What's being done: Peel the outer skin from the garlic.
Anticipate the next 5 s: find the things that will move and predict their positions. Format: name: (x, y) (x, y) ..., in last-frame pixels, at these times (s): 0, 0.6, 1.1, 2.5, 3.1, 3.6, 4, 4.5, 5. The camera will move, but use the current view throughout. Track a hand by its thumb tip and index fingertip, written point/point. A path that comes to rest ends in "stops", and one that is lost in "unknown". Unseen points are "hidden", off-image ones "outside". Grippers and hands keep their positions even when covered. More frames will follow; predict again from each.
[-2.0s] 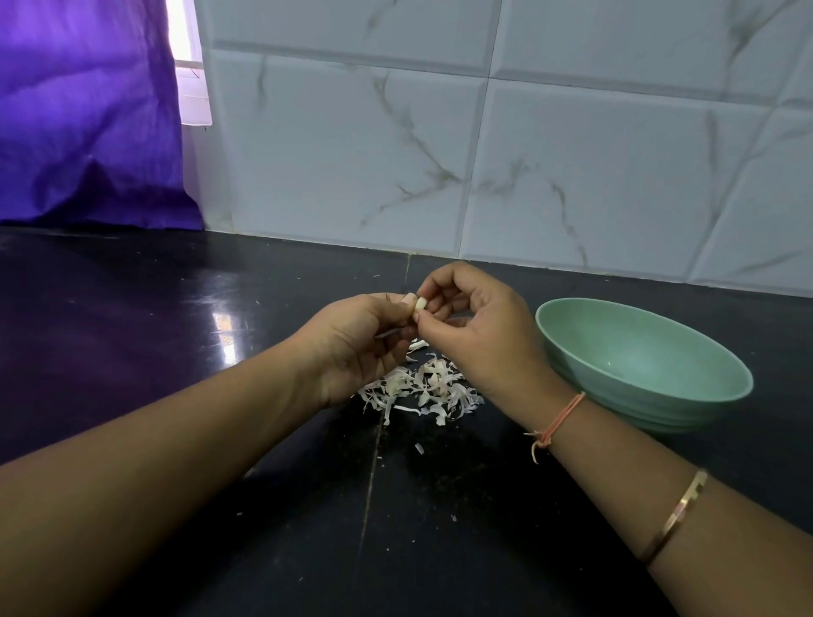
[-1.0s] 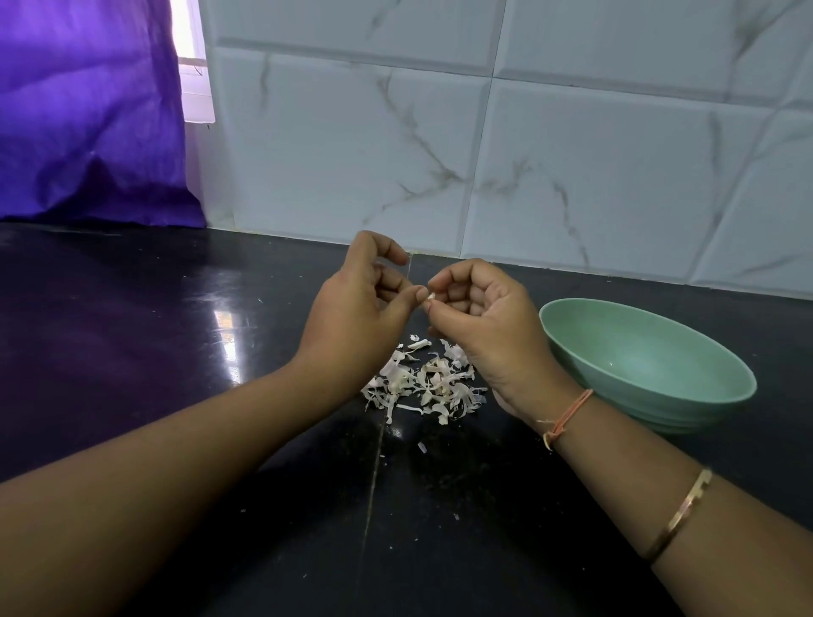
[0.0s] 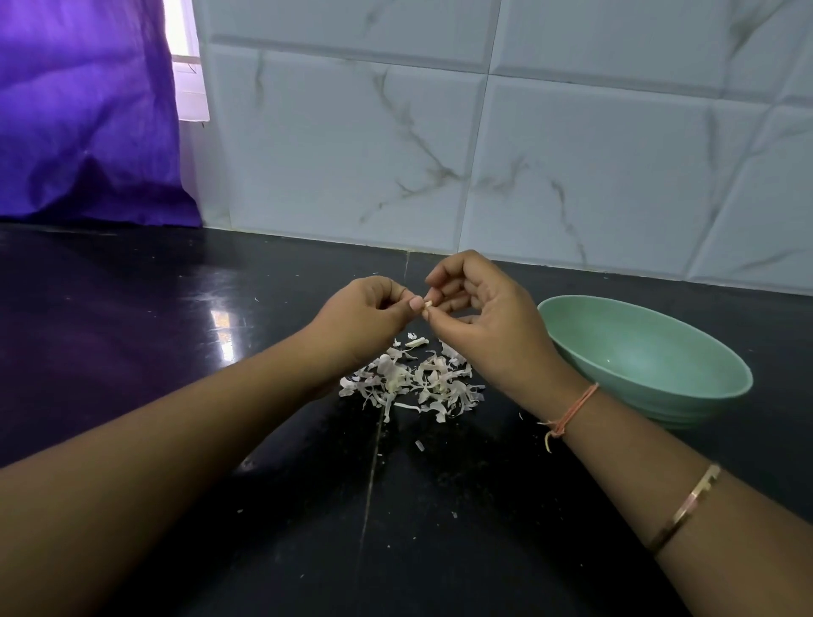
small garlic clove: (427, 304) (431, 301) (427, 294) (424, 282) (428, 290) (423, 291) (427, 286) (422, 290) (426, 283)
left hand: (424, 295)/(422, 313) (416, 300)/(427, 299) (424, 295)/(429, 291) (416, 279)/(426, 287) (426, 293)/(428, 296) (421, 291)/(420, 298) stops
right hand: (415, 306)/(425, 286) (426, 304)/(431, 285) (428, 298)/(425, 287) (424, 287)/(424, 293) (427, 293)/(424, 288) (422, 297)/(418, 288) (426, 292)/(422, 281) stops

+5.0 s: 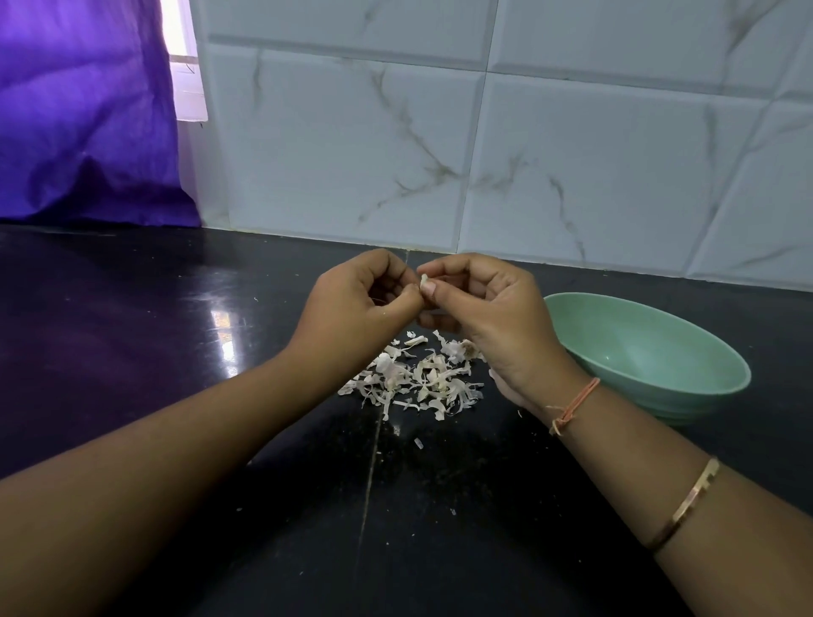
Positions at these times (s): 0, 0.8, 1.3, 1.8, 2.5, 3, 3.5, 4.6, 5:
left hand: (424, 287)/(419, 293) (433, 289)/(427, 288) (429, 288)/(425, 294) (438, 294)/(430, 277) (447, 296)/(430, 286) (439, 287)/(418, 277) (433, 282)/(421, 281) (427, 275)/(410, 259) (430, 286)/(428, 255)
right hand: (421, 288)/(418, 276) (428, 283)/(425, 278) (426, 286)/(423, 283) (438, 273)/(438, 277) (421, 287)/(426, 293) (422, 281)/(418, 289) (427, 272)/(423, 274) stops

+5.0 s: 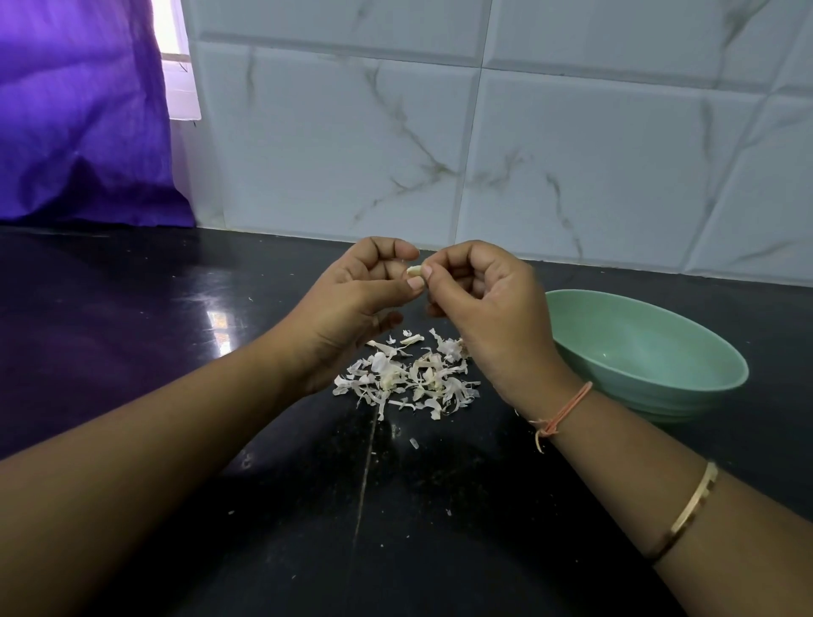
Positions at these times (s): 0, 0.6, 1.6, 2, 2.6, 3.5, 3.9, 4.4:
left hand: (425, 284)/(422, 253) (407, 279)/(420, 274) (408, 276)/(409, 286) (393, 277)/(398, 283) (426, 277)/(422, 270) (420, 276)/(410, 282) (410, 287)/(401, 288) (411, 263)/(419, 275)
right hand: (424, 266)/(422, 272) (424, 272)/(429, 267) (416, 276)/(409, 279) (422, 274)/(417, 282) (420, 275)/(413, 279) (417, 281)/(418, 288) (428, 269)/(430, 274) (422, 283)/(431, 258)

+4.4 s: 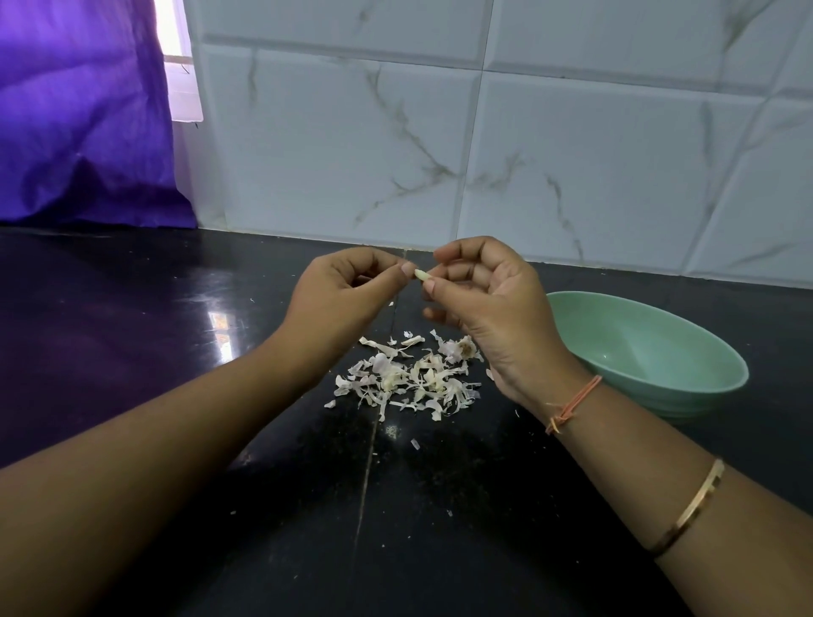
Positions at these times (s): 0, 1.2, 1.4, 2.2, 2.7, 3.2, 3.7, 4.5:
small garlic clove: (413, 341) (413, 341) (413, 341) (413, 328) (414, 320) (416, 303) (419, 294) (418, 277)
left hand: (413, 265)/(421, 276) (402, 304)/(413, 287) (396, 305)/(412, 287) (391, 303)/(408, 287) (413, 304)/(410, 313) (411, 297)/(412, 295) (407, 276)/(414, 294) (419, 280)/(422, 278)
right hand: (423, 284)/(432, 259) (541, 271)/(545, 283) (471, 266)/(463, 271) (423, 339)/(403, 338) (423, 319)/(416, 302) (437, 288)/(419, 285) (428, 292)/(422, 300) (415, 287)/(416, 293)

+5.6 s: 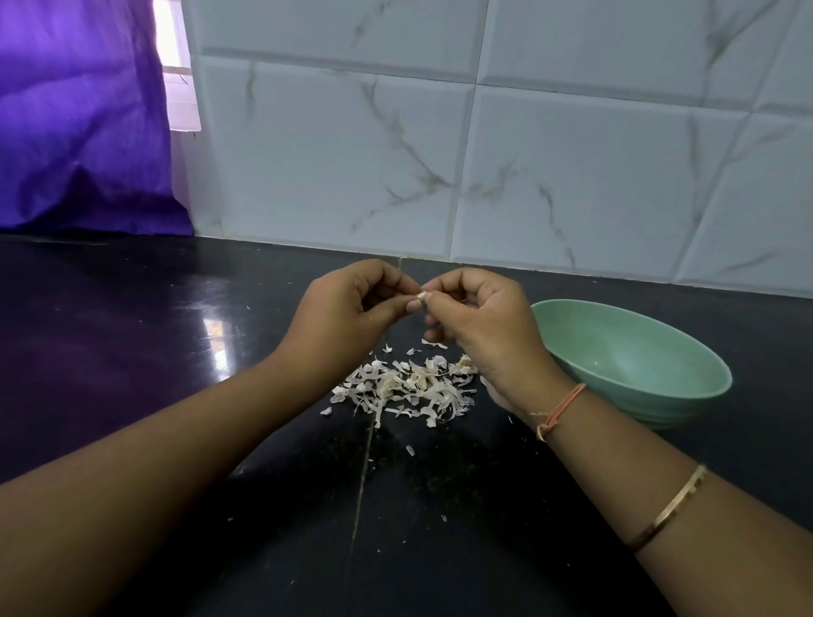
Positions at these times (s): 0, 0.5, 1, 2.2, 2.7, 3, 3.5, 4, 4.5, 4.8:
left hand: (421, 299)/(423, 290) (413, 291)/(414, 290) (419, 296)/(417, 290) (415, 295)/(416, 296) (422, 299)/(426, 309) (420, 304)/(424, 308) (422, 305)/(425, 304) (411, 289)/(422, 303) (418, 293)/(424, 308) (411, 283)/(420, 310)
right hand: (419, 299)/(420, 299) (418, 291)/(417, 294) (416, 291)/(418, 293) (418, 293)/(421, 297) (425, 287)/(432, 296) (427, 280)/(426, 296) stops

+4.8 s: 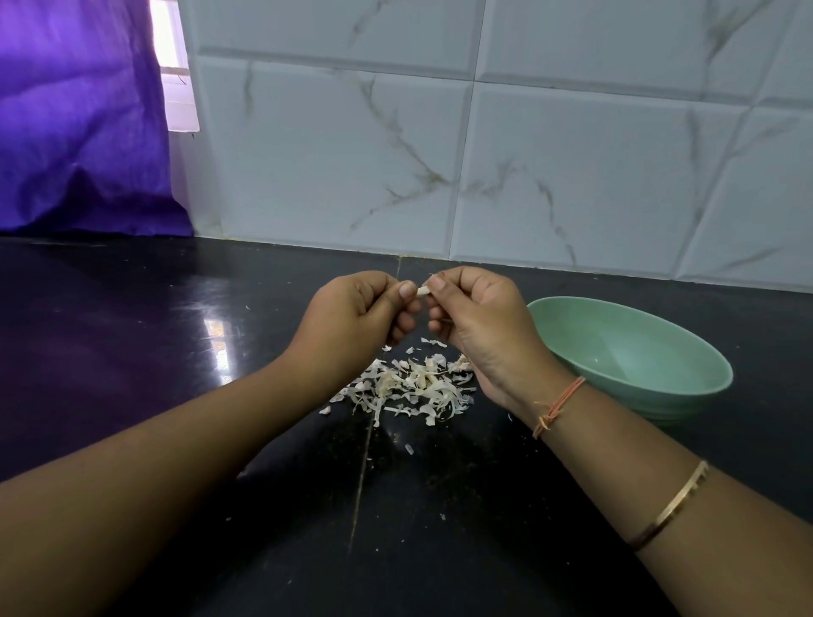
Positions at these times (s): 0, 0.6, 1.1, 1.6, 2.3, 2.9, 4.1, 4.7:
small garlic clove: (423, 290) (410, 293) (399, 298) (417, 288) (415, 289) (416, 283) (409, 279) (415, 297)
left hand: (409, 281)/(418, 309) (401, 276)/(405, 321) (393, 278)/(397, 320) (401, 307)/(410, 300) (417, 293)/(413, 297) (407, 283)/(410, 300) (407, 285)/(405, 283) (420, 304)/(415, 303)
right hand: (428, 279)/(420, 289) (420, 275)/(420, 289) (406, 297)/(407, 303) (421, 293)/(423, 285) (416, 286)/(425, 263) (424, 288)/(414, 277) (431, 283)/(420, 292) (419, 285)/(418, 284)

